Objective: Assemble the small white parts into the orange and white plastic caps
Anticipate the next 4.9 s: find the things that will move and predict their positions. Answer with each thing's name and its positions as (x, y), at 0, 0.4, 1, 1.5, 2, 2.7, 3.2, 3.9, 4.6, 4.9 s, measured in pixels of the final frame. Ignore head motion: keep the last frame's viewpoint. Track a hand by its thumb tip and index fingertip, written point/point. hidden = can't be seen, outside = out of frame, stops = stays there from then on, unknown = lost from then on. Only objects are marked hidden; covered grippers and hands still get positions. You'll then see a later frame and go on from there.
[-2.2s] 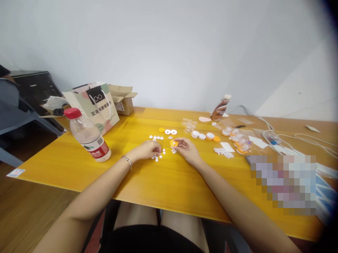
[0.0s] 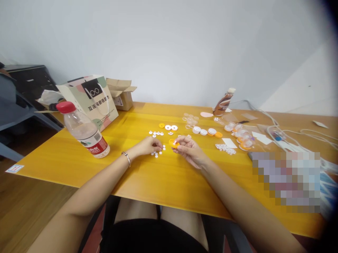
left hand: (161, 149)/(162, 150) (154, 139)/(154, 140) (154, 139)/(156, 141) (157, 139)/(156, 140) (167, 144)/(168, 145) (166, 146)/(170, 145) (167, 142)/(168, 143) (168, 142)/(167, 140) (170, 143)/(167, 142) (170, 143)/(168, 143)
right hand: (177, 147)/(177, 142) (176, 144)/(177, 138) (174, 145)/(174, 140) (173, 147)/(173, 141) (170, 149)/(167, 141) (171, 149)/(168, 139) (171, 148)/(169, 140) (173, 146)/(170, 140) stops

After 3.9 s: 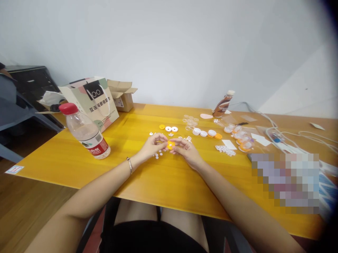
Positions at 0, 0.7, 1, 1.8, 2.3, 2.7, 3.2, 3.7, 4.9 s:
left hand: (169, 143)/(167, 141) (171, 144)/(168, 144) (170, 144)/(168, 144) (170, 145)/(167, 143) (171, 146)/(166, 143) (170, 145)/(167, 142) (160, 150)/(161, 150) (159, 151)/(160, 153) (170, 145)/(168, 144)

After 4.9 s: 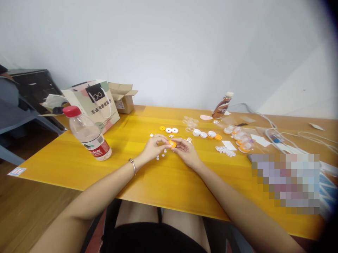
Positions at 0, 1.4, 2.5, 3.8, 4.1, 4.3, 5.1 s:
left hand: (170, 146)/(169, 146) (172, 146)/(170, 146) (163, 147)/(164, 147) (164, 147)/(164, 148) (165, 148)/(165, 148) (165, 147)/(165, 148) (167, 145)/(167, 144)

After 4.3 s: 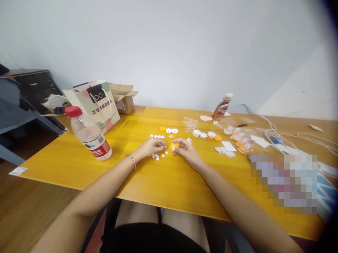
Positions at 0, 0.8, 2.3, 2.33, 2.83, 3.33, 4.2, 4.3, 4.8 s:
orange plastic cap: (175, 146) (173, 147) (172, 149) (172, 149) (171, 149) (170, 150) (174, 144) (177, 141) (180, 138)
small white gear: (164, 146) (168, 145) (170, 147) (170, 147) (170, 147) (169, 148) (174, 143) (178, 139) (181, 136)
left hand: (165, 148)/(165, 148) (167, 145)/(168, 144) (170, 148)/(169, 149) (170, 148)/(169, 149) (170, 147)/(169, 149) (170, 148)/(167, 147) (169, 143)/(170, 142) (170, 140)/(171, 139) unknown
right hand: (174, 148)/(174, 143) (174, 150)/(173, 144) (171, 152)/(173, 144) (170, 152)/(173, 144) (171, 151)/(174, 144) (170, 152)/(173, 145) (174, 148)/(175, 140) (178, 144)/(179, 137) (181, 143)/(182, 134)

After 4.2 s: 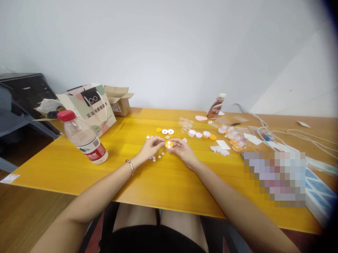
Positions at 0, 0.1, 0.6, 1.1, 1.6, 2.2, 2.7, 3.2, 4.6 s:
orange plastic cap: (169, 145) (172, 141) (175, 139) (174, 140) (172, 141) (171, 143) (170, 145) (168, 147) hidden
white plastic cap: (192, 133) (192, 133) (192, 133) (189, 130) (163, 140) (165, 141) (167, 144) (166, 147) (164, 150)
small white gear: (169, 143) (173, 140) (175, 137) (174, 138) (172, 140) hidden hidden hidden hidden
right hand: (169, 149)/(170, 141) (173, 145)/(174, 138) (175, 144)/(176, 135) (174, 144)/(175, 136) (172, 145)/(173, 138) (170, 147)/(171, 140) (169, 150)/(170, 142) (169, 151)/(171, 143) (165, 155)/(168, 149)

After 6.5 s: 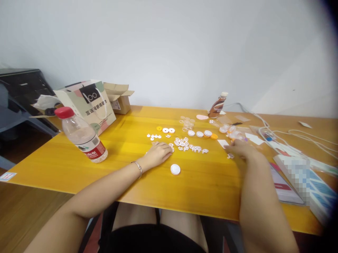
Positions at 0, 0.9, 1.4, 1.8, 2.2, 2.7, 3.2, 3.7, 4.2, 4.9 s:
white perforated wheel: (171, 145) (171, 145) (168, 142) (166, 141) (168, 143) (169, 145) (169, 145) (169, 143) (169, 145) hidden
white perforated wheel: (230, 156) (201, 143) (176, 140) (172, 143) (172, 145) (170, 148) (170, 149) (170, 147) (170, 149) (187, 139)
left hand: (172, 153)/(173, 153) (171, 150)/(170, 151) (168, 142)/(166, 142) (167, 141)/(168, 134) (169, 144)/(171, 141) (167, 145)/(173, 142) (167, 145)/(173, 143) (169, 144)/(169, 144) (169, 145)/(168, 145) (168, 145)/(173, 138)
right hand: (224, 146)/(231, 148) (200, 146)/(205, 147) (176, 143)/(175, 143) (174, 144)/(172, 143) (173, 144)/(172, 145) (172, 145)/(170, 146) (171, 148)/(169, 148) (171, 147)/(169, 145) (170, 148)/(168, 148) (188, 135)/(190, 133)

